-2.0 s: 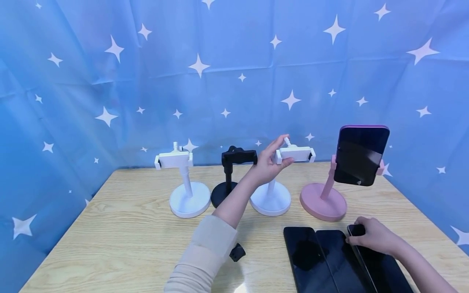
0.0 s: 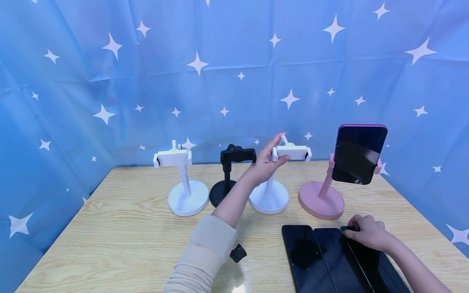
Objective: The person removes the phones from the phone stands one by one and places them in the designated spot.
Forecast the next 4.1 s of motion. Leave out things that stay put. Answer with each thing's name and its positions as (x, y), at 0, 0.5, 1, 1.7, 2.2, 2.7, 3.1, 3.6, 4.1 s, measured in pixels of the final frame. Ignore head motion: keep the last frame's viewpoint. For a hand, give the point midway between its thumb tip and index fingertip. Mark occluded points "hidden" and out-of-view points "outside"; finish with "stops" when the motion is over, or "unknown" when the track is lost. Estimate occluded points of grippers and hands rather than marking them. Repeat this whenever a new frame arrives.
pink phone stand: (326, 185) (326, 185) (326, 185) (326, 185) (328, 186) (329, 187) (328, 187) (331, 188) (326, 197)
left hand: (295, 144) (291, 146) (282, 156) (327, 174) (340, 158) (345, 160) (346, 162) (347, 163) (341, 174)
right hand: (353, 229) (355, 231) (360, 228) (368, 187) (373, 165) (376, 167) (377, 169) (380, 168) (379, 178)

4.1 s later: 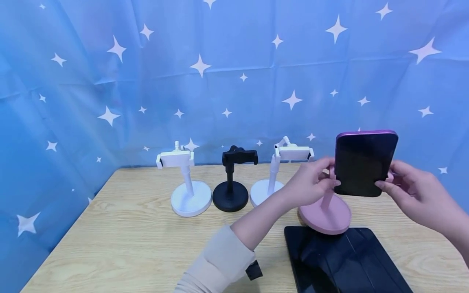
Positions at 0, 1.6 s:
purple-edged smartphone: (364, 164) (297, 191)
pink phone stand: (328, 198) (269, 226)
left hand: (344, 175) (287, 208)
right hand: (383, 179) (316, 202)

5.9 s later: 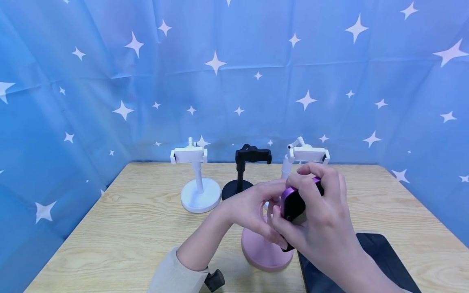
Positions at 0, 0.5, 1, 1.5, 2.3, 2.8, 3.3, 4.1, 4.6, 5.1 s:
purple-edged smartphone: (300, 209) (303, 222) (332, 225) (359, 228) (412, 258) (419, 270) (425, 277) (433, 284) stops
pink phone stand: (270, 232) (270, 232) (271, 234) (272, 233) (280, 220) (300, 210) (321, 204) (341, 198) (340, 194) (338, 192)
left hand: (298, 225) (296, 227) (303, 224) (306, 215) (323, 199) (345, 187) (369, 181) (396, 172) (390, 174) (385, 169)
right hand: (290, 205) (299, 209) unknown

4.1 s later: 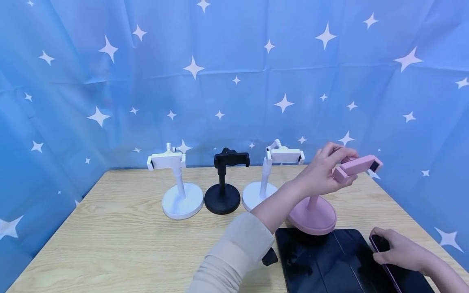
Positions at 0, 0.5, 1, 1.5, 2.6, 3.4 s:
purple-edged smartphone: (400, 271) (399, 271) (398, 271) (397, 268) (392, 259) (392, 260)
pink phone stand: (316, 196) (316, 192) (314, 190) (313, 189) (311, 188) (310, 187)
left hand: (363, 169) (359, 171) (354, 166) (355, 165) (352, 162) (346, 163)
right hand: (376, 249) (376, 249) (375, 248) (375, 248) (367, 236) (366, 232)

